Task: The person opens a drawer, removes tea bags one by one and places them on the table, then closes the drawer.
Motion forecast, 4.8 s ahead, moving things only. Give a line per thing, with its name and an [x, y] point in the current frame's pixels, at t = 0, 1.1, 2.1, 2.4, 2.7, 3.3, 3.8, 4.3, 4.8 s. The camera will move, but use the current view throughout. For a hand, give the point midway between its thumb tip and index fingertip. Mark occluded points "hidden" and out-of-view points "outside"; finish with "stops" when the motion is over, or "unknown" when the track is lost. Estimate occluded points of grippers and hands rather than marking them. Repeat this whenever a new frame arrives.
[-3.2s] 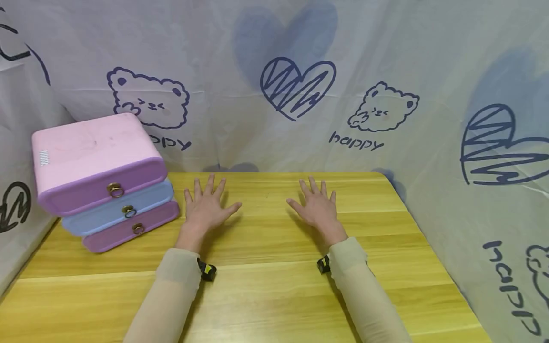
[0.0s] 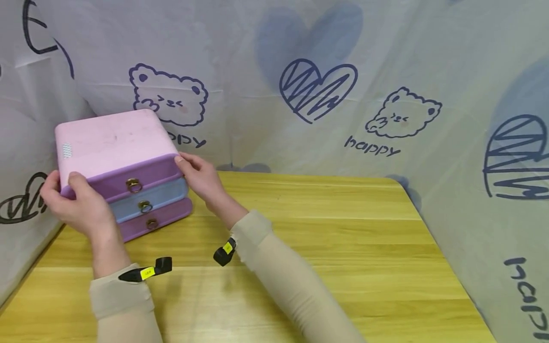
pink three-drawer storage box: [125, 173] [150, 174] [214, 172] [235, 172] [255, 170] [268, 166] stops
purple drawer with ring pull: [129, 182] [150, 184] [215, 181] [236, 180] [256, 179] [269, 174] stops
left hand: [77, 173] [99, 170] [174, 157] [196, 156] [216, 157] [230, 153] unknown
right hand: [181, 156] [200, 165] [259, 170] [277, 172] [295, 170] [306, 168] [306, 168] [309, 166] [304, 165]

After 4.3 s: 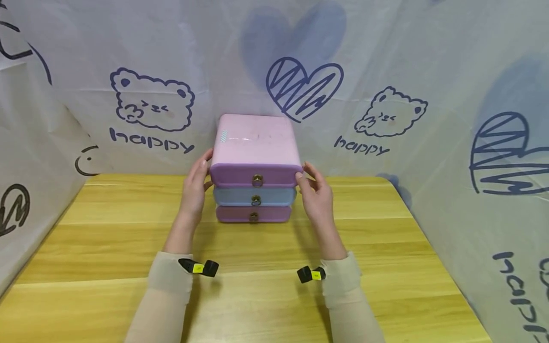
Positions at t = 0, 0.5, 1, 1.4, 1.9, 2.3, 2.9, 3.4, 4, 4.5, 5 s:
right hand: [298, 168] [293, 167] [269, 178] [257, 185] [253, 183] stops

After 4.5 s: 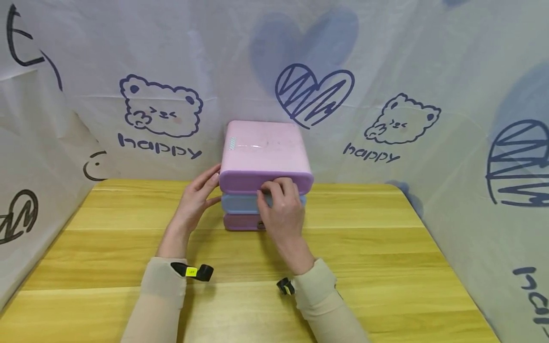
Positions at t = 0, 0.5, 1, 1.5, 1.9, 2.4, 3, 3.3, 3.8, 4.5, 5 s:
purple drawer with ring pull: [266, 183] [266, 182] [266, 182] [266, 183] [266, 184] [266, 189] [267, 199] [267, 205] [266, 212] stops
right hand: [261, 187] [262, 186] [264, 185] [263, 188] [263, 190] [262, 198] [262, 215] [262, 224] [262, 237] [261, 240] [266, 241]

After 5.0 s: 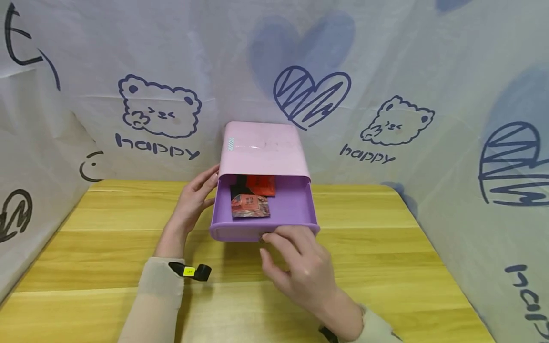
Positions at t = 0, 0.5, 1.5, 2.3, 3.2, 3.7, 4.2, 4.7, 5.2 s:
bright red and black tea bag: [261, 186] [261, 186] [261, 186] [251, 183] [251, 184] [262, 185] [269, 187] [272, 195] [280, 195]
right hand: [265, 239] [278, 224] [270, 202] [255, 192] [259, 190] [271, 191] [280, 194] [284, 200] [293, 201]

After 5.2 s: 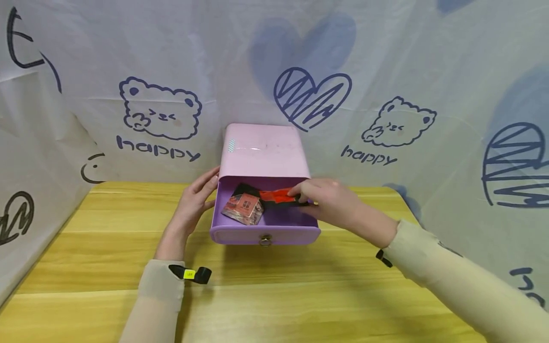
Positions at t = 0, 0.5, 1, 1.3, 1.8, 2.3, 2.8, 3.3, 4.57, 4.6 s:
bright red and black tea bag: [280, 197] [302, 201] [327, 189] [335, 185] [335, 190] [327, 201] [324, 205] [321, 202] stops
right hand: [293, 202] [317, 205] [343, 195] [349, 191] [343, 195] [330, 203] [326, 206] [315, 204] [319, 192] [320, 191]

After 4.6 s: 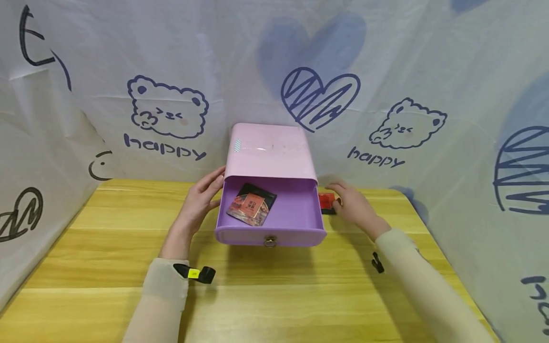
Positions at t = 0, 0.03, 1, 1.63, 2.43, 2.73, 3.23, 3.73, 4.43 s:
right hand: [325, 193] [325, 192] [318, 175] [276, 190] [247, 208] [245, 209] [243, 212] [244, 211] [248, 208]

